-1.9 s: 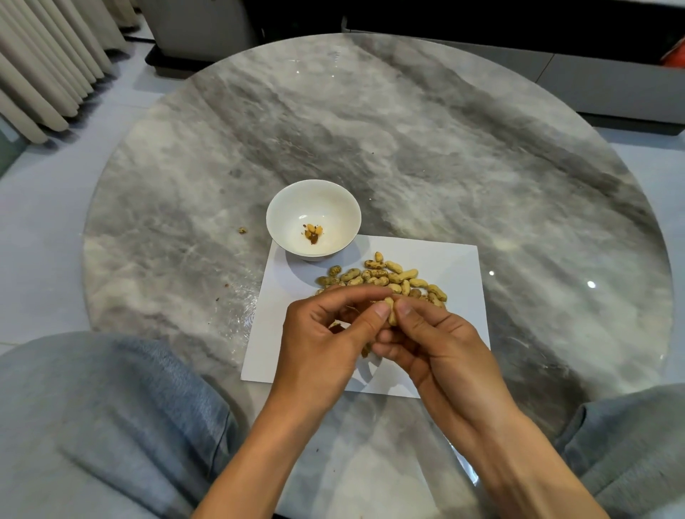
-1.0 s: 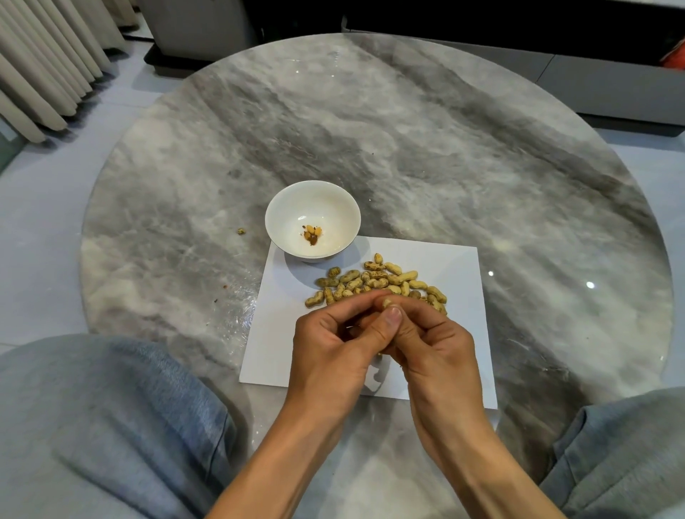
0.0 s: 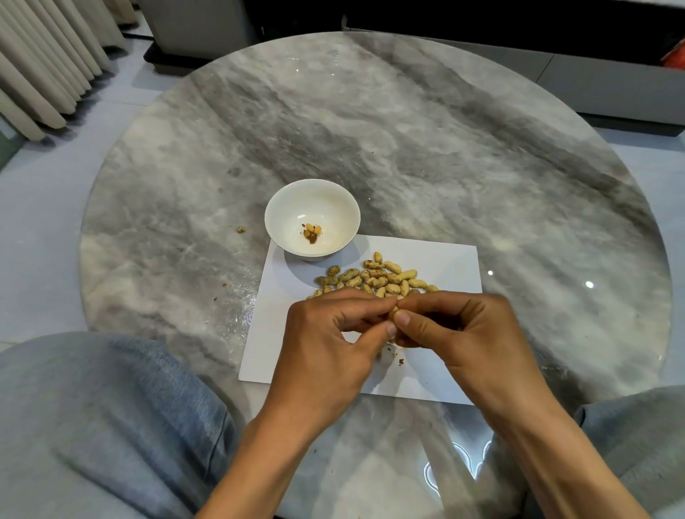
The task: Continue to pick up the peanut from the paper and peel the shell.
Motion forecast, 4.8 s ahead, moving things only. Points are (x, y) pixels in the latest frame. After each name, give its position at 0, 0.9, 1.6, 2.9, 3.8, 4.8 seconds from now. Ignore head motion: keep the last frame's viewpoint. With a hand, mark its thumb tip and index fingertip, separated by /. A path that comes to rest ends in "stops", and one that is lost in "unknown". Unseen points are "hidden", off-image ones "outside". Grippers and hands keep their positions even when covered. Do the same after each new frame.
peanut in shell: (394, 315) (397, 311) (390, 294) (388, 295) (393, 296) (400, 286)
left hand: (393, 322)/(401, 291) (389, 318)/(399, 293) (388, 307)/(390, 280) (403, 309)/(409, 291) (391, 307)/(394, 291) (395, 309)/(398, 292)
right hand: (394, 316)/(390, 308) (399, 319)/(394, 309) (396, 302)/(382, 289) (385, 301)/(373, 295) (390, 311)/(393, 294) (404, 297)/(383, 284)

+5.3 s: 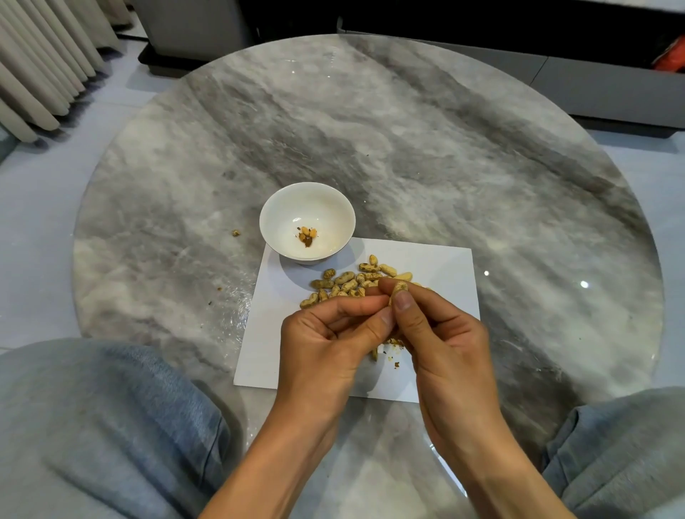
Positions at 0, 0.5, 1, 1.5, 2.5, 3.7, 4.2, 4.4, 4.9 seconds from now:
peanut in shell: (399, 290) (403, 293) (386, 313) (392, 316) (391, 306) (381, 304) (376, 312) (379, 310) hidden
left hand: (396, 317)/(397, 298) (390, 300)/(386, 297) (391, 311)/(406, 305) (381, 310)/(398, 292) (390, 316)/(397, 285) (369, 308)/(377, 286) (362, 305)/(381, 296) (363, 307)/(382, 296) (345, 305)/(374, 298)
right hand: (399, 300)/(379, 286) (400, 299)/(373, 302) (376, 317)/(357, 311) (394, 309)/(379, 312) (400, 319)/(392, 304) (391, 307)/(385, 299) (383, 311)/(371, 301) (383, 312)/(373, 302) (381, 326)/(372, 306)

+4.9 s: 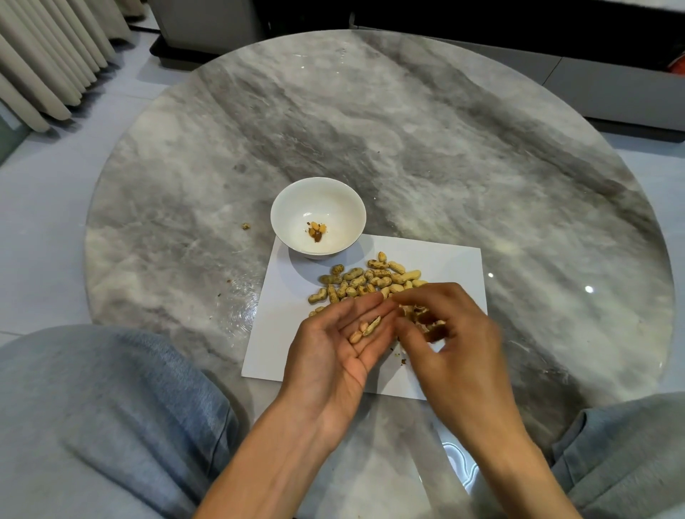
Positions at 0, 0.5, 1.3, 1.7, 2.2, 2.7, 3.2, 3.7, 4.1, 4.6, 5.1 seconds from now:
left hand: (354, 300)/(383, 294) (365, 308)/(382, 299) (350, 294)/(380, 307) (334, 289)/(379, 298) (343, 292)/(383, 302) (340, 290)/(381, 300) (339, 287)/(381, 296) (348, 287)/(390, 300) (342, 285)/(380, 298) (354, 278)/(391, 283) (407, 327)/(417, 300)
right hand: (390, 322)/(382, 302) (409, 318)/(411, 329) (400, 313)/(397, 313) (372, 342)/(363, 329) (390, 337)/(386, 342) (404, 333)/(394, 330) (378, 332)/(366, 325) (383, 330)/(382, 338) (401, 321)/(409, 345) (367, 338)/(374, 349) (407, 315)/(432, 334)

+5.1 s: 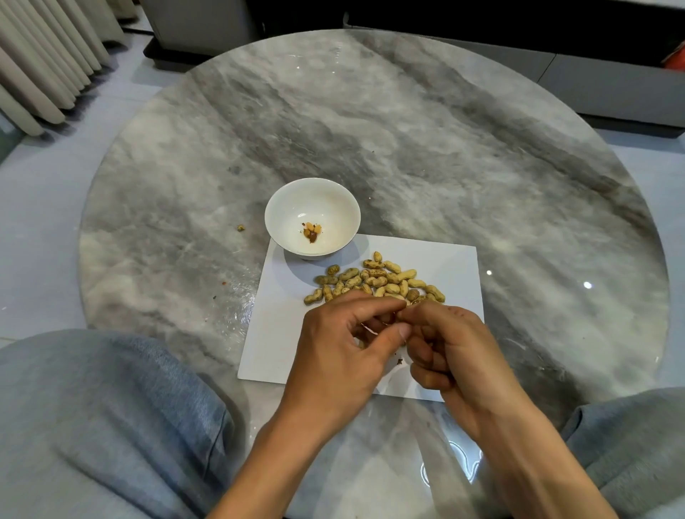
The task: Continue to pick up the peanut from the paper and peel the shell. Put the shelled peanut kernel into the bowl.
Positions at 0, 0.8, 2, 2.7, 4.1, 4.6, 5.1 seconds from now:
shelled peanut kernels: hidden hidden hidden (380, 332) (350, 200) (314, 239) (314, 239)
left hand: (402, 327)/(411, 300) (389, 321)/(393, 321) (371, 303)/(382, 305) (364, 290)/(395, 284) (325, 297)/(330, 279) stops
right hand: (402, 315)/(426, 333) (393, 317)/(401, 339) (401, 322)/(396, 326) (395, 312)/(388, 329) (383, 161)/(333, 162) (441, 220)/(392, 214) (373, 255)/(363, 247)

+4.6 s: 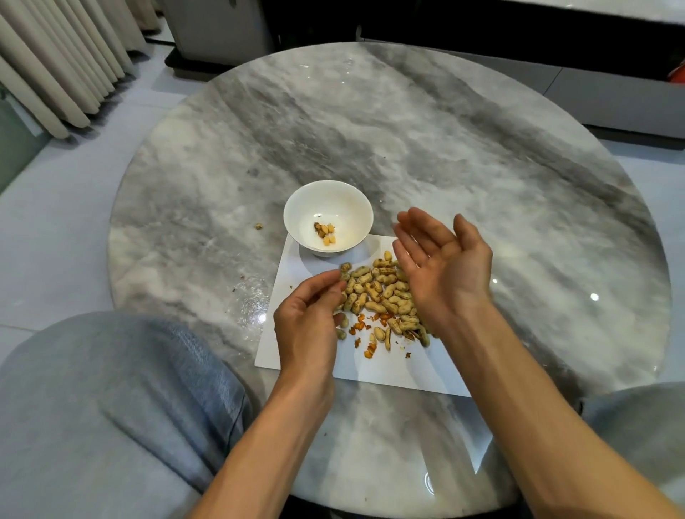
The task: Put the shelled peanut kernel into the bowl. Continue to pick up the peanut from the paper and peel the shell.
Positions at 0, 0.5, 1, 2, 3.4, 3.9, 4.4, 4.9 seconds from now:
peanut in shell: hidden hidden hidden hidden (381, 285) (391, 282) (401, 291) (395, 296)
left hand: (341, 287)/(343, 273) (342, 291)/(346, 274) (343, 289)/(348, 271) (332, 289)/(338, 272) (374, 286)/(374, 278) (389, 295)/(385, 286) (389, 290)/(388, 272) (393, 289)/(403, 274)
right hand: (449, 221)/(403, 215) (383, 254)/(375, 246) (367, 259)/(363, 254) (374, 285)/(371, 291) (406, 295)/(397, 286) (398, 289)/(386, 280) (403, 288)/(384, 279) (396, 294)/(374, 298)

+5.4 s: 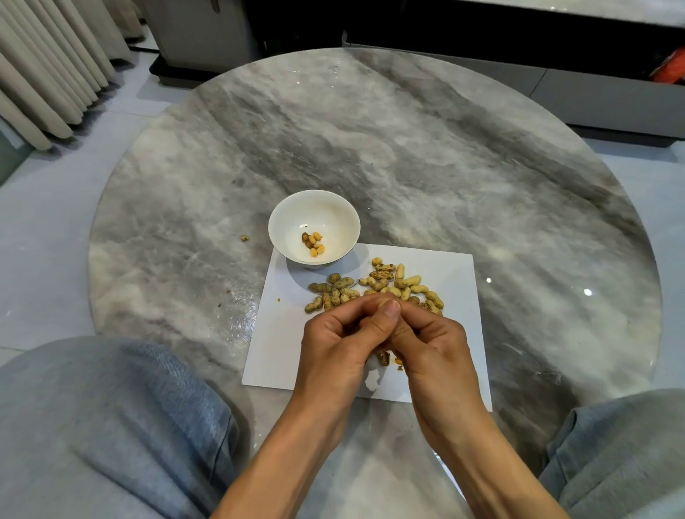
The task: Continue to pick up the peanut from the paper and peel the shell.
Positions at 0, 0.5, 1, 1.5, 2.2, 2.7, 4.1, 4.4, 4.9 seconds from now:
peanut in shell: (387, 314) (385, 307) (393, 313) (391, 316) (391, 299) (390, 303) (398, 306) (393, 298) (399, 310)
left hand: (394, 308)/(399, 297) (387, 300)/(396, 284) (393, 324)/(400, 299) (391, 314)/(401, 286) (388, 299)/(405, 308) (380, 301)/(391, 301) (399, 319)/(402, 291) (390, 305)/(393, 284) (393, 316)/(398, 285)
right hand: (381, 310)/(358, 309) (382, 305)/(363, 295) (396, 314)/(384, 302) (393, 316)/(389, 304) (394, 307)/(385, 289) (396, 302)/(380, 291) (402, 299)/(392, 301) (400, 308)/(389, 294) (400, 320)/(392, 302)

